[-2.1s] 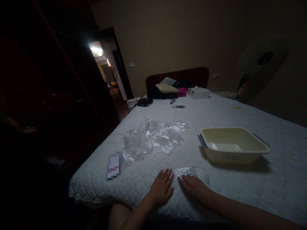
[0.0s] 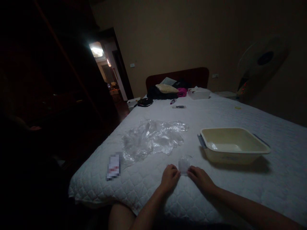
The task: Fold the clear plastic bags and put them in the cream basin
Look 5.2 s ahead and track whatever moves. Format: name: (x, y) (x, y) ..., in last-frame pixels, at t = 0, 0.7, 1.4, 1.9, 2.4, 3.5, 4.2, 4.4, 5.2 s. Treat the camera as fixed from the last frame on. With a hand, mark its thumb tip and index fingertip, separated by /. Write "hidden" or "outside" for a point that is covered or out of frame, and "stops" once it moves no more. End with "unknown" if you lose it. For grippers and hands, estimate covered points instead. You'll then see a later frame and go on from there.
small folded clear plastic bag: (185, 166) (185, 165) (184, 165) (185, 166) (186, 167) (182, 163) (182, 160) (183, 158) (182, 161)
left hand: (180, 172)/(180, 176) (179, 170)/(179, 172) (178, 169)/(179, 173) (174, 173)/(177, 167) (179, 168)/(177, 166) (170, 164)/(179, 165) (170, 163)/(179, 167) (174, 168)/(178, 164) (180, 165)/(178, 165)
right hand: (189, 172)/(189, 175) (190, 171)/(191, 172) (190, 178)/(183, 173) (190, 176)/(185, 172) (190, 163)/(189, 165) (185, 157)/(184, 157) (185, 152)/(184, 153) (187, 149)/(186, 150) (185, 153)/(185, 151)

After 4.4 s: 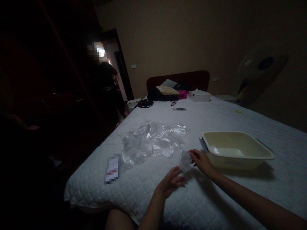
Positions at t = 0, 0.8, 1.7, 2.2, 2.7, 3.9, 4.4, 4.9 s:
small folded clear plastic bag: (185, 161) (184, 164) (184, 159) (185, 167) (185, 169) (212, 143) (212, 144) (211, 145)
left hand: (176, 171)/(180, 167) (182, 169)/(180, 168) (179, 168)/(187, 172) (181, 170)/(186, 169) (183, 171)/(186, 170) (180, 168)/(184, 171) stops
right hand: (190, 152)/(188, 153) (188, 156)/(187, 154) (188, 155)/(189, 154) (186, 161)/(186, 159) (186, 165)/(190, 170) (212, 141)/(216, 141) unknown

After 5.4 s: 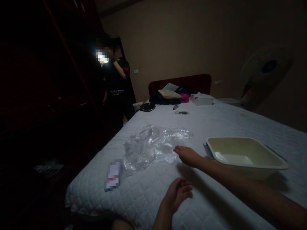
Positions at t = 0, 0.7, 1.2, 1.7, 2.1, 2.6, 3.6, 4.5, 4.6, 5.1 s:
clear plastic bag: (175, 155) (172, 157) (170, 157) (172, 144) (174, 142) (178, 143) (192, 189) (194, 204) stops
left hand: (181, 177)/(185, 180) (181, 178)/(184, 180) (180, 178)/(184, 180) (180, 178)/(184, 180) (180, 179)/(185, 180) (180, 178)/(184, 180) (185, 182)/(186, 179) (185, 183)/(186, 180) (185, 184)/(186, 180) (183, 182)/(185, 180)
right hand: (181, 155)/(174, 152) (178, 163)/(175, 158) (173, 147)/(173, 148) (173, 128)/(172, 130) (173, 128)/(176, 130) (180, 126)/(181, 128) (193, 193)/(198, 198) (198, 184)/(197, 184) (198, 183)/(198, 184) (195, 182)/(195, 177)

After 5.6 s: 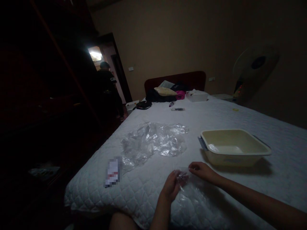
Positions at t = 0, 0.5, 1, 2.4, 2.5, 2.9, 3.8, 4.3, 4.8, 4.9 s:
clear plastic bag: (192, 193) (192, 189) (192, 190) (190, 191) (190, 191) (188, 188) (191, 180) (191, 179) (191, 177) (193, 176)
left hand: (179, 171)/(181, 172) (177, 170)/(182, 174) (177, 169)/(180, 171) (178, 177)/(177, 171) (178, 176)/(176, 170) (171, 173)/(171, 169) (168, 179)/(174, 176) (168, 180)/(174, 176) (167, 178)/(172, 174) (167, 181)/(172, 177)
right hand: (189, 169)/(189, 171) (191, 158)/(192, 161) (198, 159)/(199, 159) (208, 183)/(201, 177) (210, 185)/(202, 178) (201, 172)/(198, 169) (172, 204)/(171, 203) (173, 203)/(171, 201) (177, 189)/(174, 192) (179, 187)/(176, 189)

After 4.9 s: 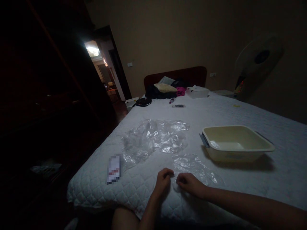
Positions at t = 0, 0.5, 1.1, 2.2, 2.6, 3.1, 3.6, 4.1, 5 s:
clear plastic bag: (194, 172) (193, 182) (192, 183) (192, 184) (191, 185) (192, 183) (194, 175) (194, 175) (194, 184)
left hand: (168, 178)/(174, 174) (175, 181)/(177, 179) (174, 178)/(175, 180) (174, 178)/(176, 174) (175, 179)/(177, 175) (175, 180)/(178, 173) (176, 181)/(180, 174) stops
right hand: (180, 184)/(178, 186) (183, 174)/(183, 177) (185, 174)/(184, 173) (185, 172)/(185, 174) (186, 167)/(185, 166) (187, 161)/(187, 162) (184, 197)/(178, 191) (183, 194)/(179, 193) (187, 170)/(185, 169)

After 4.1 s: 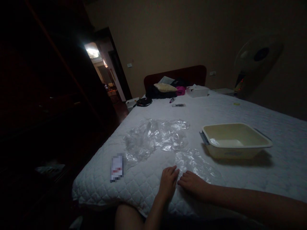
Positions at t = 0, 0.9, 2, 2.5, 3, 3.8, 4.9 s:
clear plastic bag: (195, 171) (194, 179) (194, 181) (194, 179) (196, 173) (195, 173) (189, 165)
left hand: (176, 178)/(180, 170) (177, 176)/(181, 170) (182, 180)/(184, 179) stops
right hand: (184, 189)/(180, 188) (187, 167)/(185, 166) (187, 167)/(185, 169) (193, 166)/(189, 163) (198, 201)/(193, 201) (198, 204)/(196, 204) (194, 160)/(192, 159)

